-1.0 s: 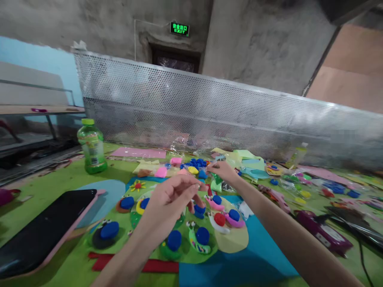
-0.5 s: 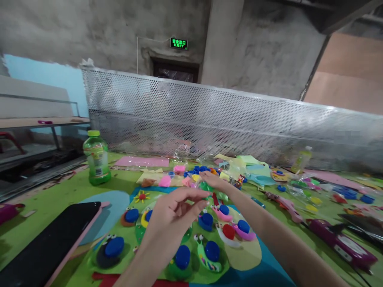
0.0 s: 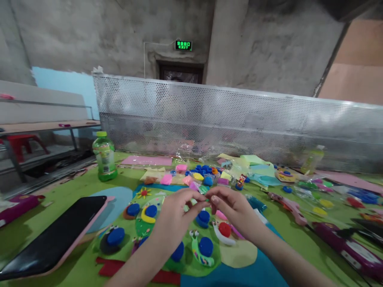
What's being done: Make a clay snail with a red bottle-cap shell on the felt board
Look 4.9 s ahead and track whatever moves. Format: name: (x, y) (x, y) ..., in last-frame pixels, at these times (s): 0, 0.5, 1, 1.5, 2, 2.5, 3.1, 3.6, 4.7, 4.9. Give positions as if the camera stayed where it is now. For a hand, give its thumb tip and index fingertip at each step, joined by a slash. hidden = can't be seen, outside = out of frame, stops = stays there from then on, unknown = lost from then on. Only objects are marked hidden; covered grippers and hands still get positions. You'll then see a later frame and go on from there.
tiny piece of clay: (206, 197) (217, 211) (219, 210) (217, 209) (218, 208) (218, 211) (220, 215) (221, 214) (233, 214) (233, 217)
left hand: (205, 200)/(206, 204) (222, 216)/(217, 218) (217, 218)/(217, 214) (217, 214)/(216, 210) (217, 215)/(217, 215) (217, 215)/(218, 215) (218, 215)/(220, 217) (218, 216)/(220, 213) (220, 227)/(223, 234) (221, 228)/(221, 236)
right hand: (211, 195)/(206, 202) (215, 213)/(219, 224) (219, 212)/(215, 222) (218, 215)/(213, 215) (217, 208)/(219, 217) (219, 211)/(219, 219) (221, 214)/(223, 222) (223, 216)/(222, 221) (241, 215)/(235, 218) (238, 218)/(234, 222)

